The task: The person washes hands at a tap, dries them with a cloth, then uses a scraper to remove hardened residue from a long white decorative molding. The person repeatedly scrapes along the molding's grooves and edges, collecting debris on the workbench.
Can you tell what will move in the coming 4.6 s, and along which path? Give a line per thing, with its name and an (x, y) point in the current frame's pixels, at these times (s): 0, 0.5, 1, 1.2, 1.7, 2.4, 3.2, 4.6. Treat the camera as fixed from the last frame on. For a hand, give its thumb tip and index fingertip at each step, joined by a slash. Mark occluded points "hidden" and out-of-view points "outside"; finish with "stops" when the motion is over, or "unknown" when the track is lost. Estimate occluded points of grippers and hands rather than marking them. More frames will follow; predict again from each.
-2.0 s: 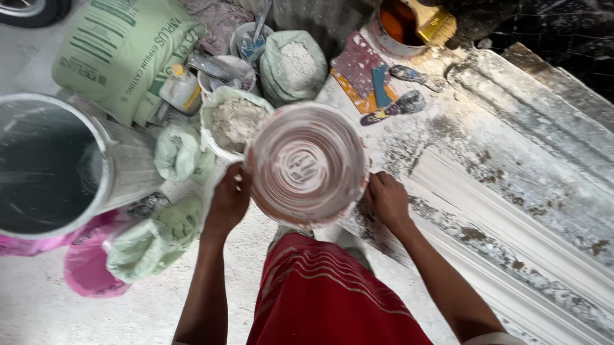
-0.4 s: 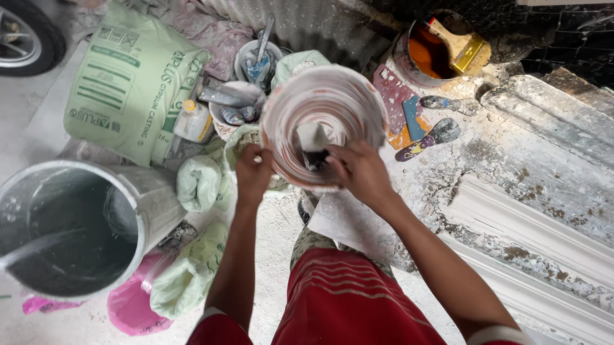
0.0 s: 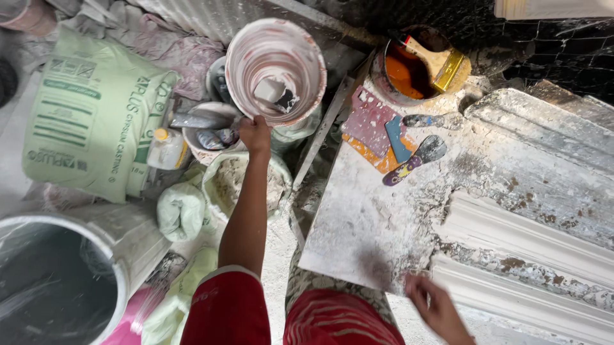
plaster-coated reddish bucket: (275, 73) (290, 99) (288, 104) stops
purple-handled putty knife: (414, 160) (414, 160) (414, 160) (418, 158) (410, 182) (371, 294) (307, 212) (394, 292)
small black and white scraper: (275, 94) (294, 111) (297, 114) (297, 114) (297, 114) hidden hidden hidden
left hand: (258, 104)/(257, 115) (289, 125)/(287, 126) (345, 188)/(342, 174) (394, 183)/(390, 164) (395, 208)/(385, 195) (379, 307)/(361, 297) (306, 209)/(312, 203) (385, 307)/(377, 289)

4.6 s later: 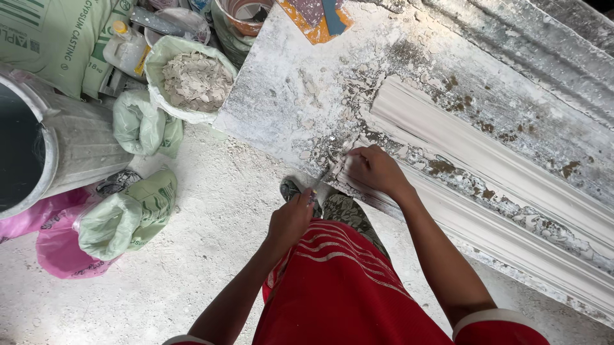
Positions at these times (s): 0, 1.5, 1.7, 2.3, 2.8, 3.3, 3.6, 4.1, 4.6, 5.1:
purple-handled putty knife: (318, 184) (429, 179) (447, 184) (394, 150) (339, 146) (260, 147) (268, 156) (245, 204) (328, 180) (332, 177)
left hand: (311, 205)/(307, 188) (406, 184)/(410, 169) (417, 185)/(417, 180) (376, 153)/(369, 139) (338, 152)/(341, 151) (267, 170)/(252, 148) (271, 168)/(259, 148) (256, 215)/(247, 204) (319, 202)/(321, 185) (318, 201)/(320, 180)
right hand: (358, 163)/(350, 155) (431, 192)/(425, 176) (447, 194)/(434, 176) (395, 161)/(387, 145) (371, 192)/(364, 153) (396, 182)/(386, 173) (385, 185)/(379, 176) (389, 177)/(385, 168) (335, 161)/(341, 160) (351, 158)/(350, 159)

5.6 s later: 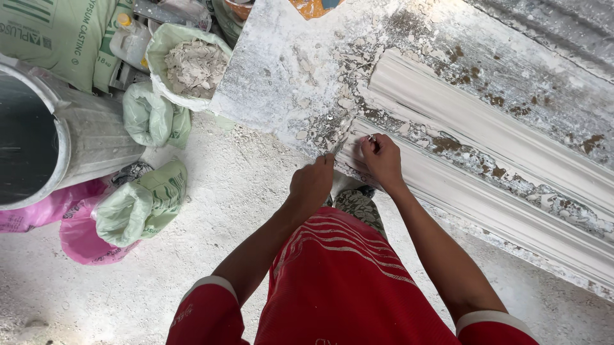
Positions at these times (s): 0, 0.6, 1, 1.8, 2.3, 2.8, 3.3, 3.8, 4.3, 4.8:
purple-handled putty knife: (339, 147) (343, 132) (328, 144) (298, 165) (317, 152) (321, 140) (307, 113) (211, 61) (252, 69) (294, 67)
left hand: (326, 173)/(326, 160) (331, 152)/(330, 154) (344, 138)/(344, 138) (281, 182)/(294, 165) (303, 169)/(316, 153) (308, 155)/(321, 139) (299, 132)/(301, 117) (217, 71)/(211, 70) (263, 79)/(265, 74) (298, 96)/(289, 75)
right hand: (362, 140)/(366, 145) (362, 146)/(365, 141) (360, 150)/(362, 145) (366, 147)/(367, 146) (364, 147)/(366, 145) (362, 146)/(364, 143) (366, 141)/(366, 132) (364, 147)/(362, 138) (363, 153)/(361, 148) (389, 176)/(387, 171)

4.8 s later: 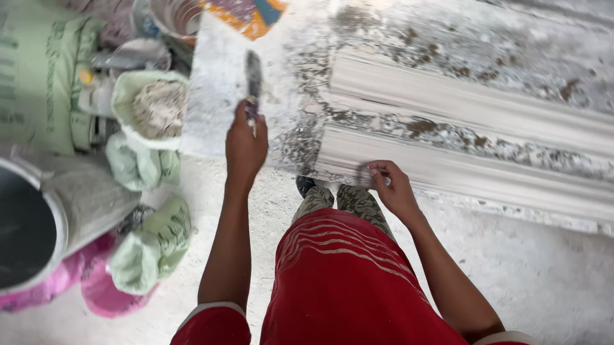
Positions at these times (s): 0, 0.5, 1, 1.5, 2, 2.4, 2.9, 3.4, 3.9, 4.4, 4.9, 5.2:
purple-handled putty knife: (252, 91) (379, 136) (425, 142) (488, 157) (590, 179) outside outside outside outside outside outside outside
left hand: (263, 118)/(250, 99) (358, 133)/(368, 130) (416, 136)/(416, 136) (482, 154)/(485, 149) (577, 174)/(577, 169) outside outside outside outside outside outside outside
right hand: (373, 171)/(371, 167) (413, 215)/(414, 209) (450, 243)/(446, 239) (511, 229)/(514, 224) (546, 234)/(545, 230) (594, 236)/(586, 231) outside outside outside outside outside outside

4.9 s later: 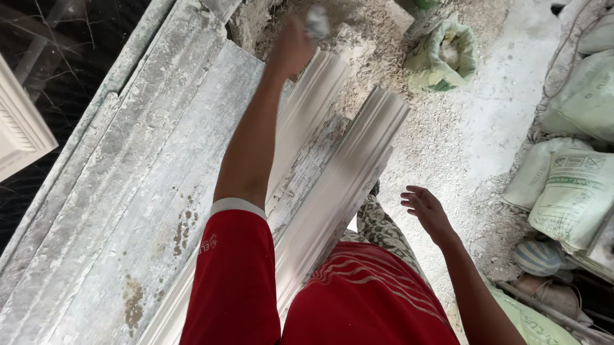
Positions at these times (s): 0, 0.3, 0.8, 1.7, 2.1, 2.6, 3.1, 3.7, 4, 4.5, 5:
purple-handled putty knife: (315, 27) (264, 90) (270, 66) (394, 144) (435, 117) (413, 111) (397, 96) (369, 68) (357, 71) (334, 54) (338, 30)
left hand: (313, 35)/(302, 23) (259, 91)/(257, 104) (262, 82)/(264, 65) (395, 193)/(390, 166) (396, 146)/(389, 133) (392, 171)/(379, 161) (401, 155)/(387, 145) (369, 159)/(350, 151) (362, 165)/(342, 158) (374, 165)/(355, 157) (390, 126)/(372, 120)
right hand: (412, 195)/(408, 188) (412, 193)/(407, 186) (402, 196)/(397, 188) (394, 171)/(380, 158) (451, 127)/(439, 118) (427, 113)/(417, 108) (407, 97)/(399, 94) (385, 71)/(379, 71) (370, 72)/(364, 71) (345, 55)/(343, 57) (351, 27)/(347, 36)

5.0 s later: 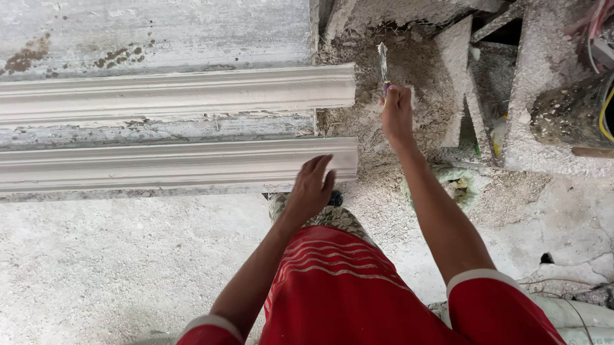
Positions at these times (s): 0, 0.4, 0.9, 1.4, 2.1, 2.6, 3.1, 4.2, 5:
purple-handled putty knife: (385, 75) (350, 65) (291, 36) (308, 22) outside (227, 93) (214, 209) (69, 306) outside
left hand: (333, 172)/(329, 155) (355, 84)/(349, 90) (272, 43)/(287, 31) (305, 19)/(302, 5) (309, 17)/(308, 14) (217, 114)/(215, 105) (231, 212)/(228, 204) (70, 307)/(64, 300) outside
right hand: (392, 83)/(386, 87) (366, 99)/(359, 84) (377, 138)/(381, 128) (373, 159)/(374, 152) (362, 166)/(363, 157) (367, 175)/(364, 167) (288, 183)/(281, 179) (107, 257)/(109, 256) outside

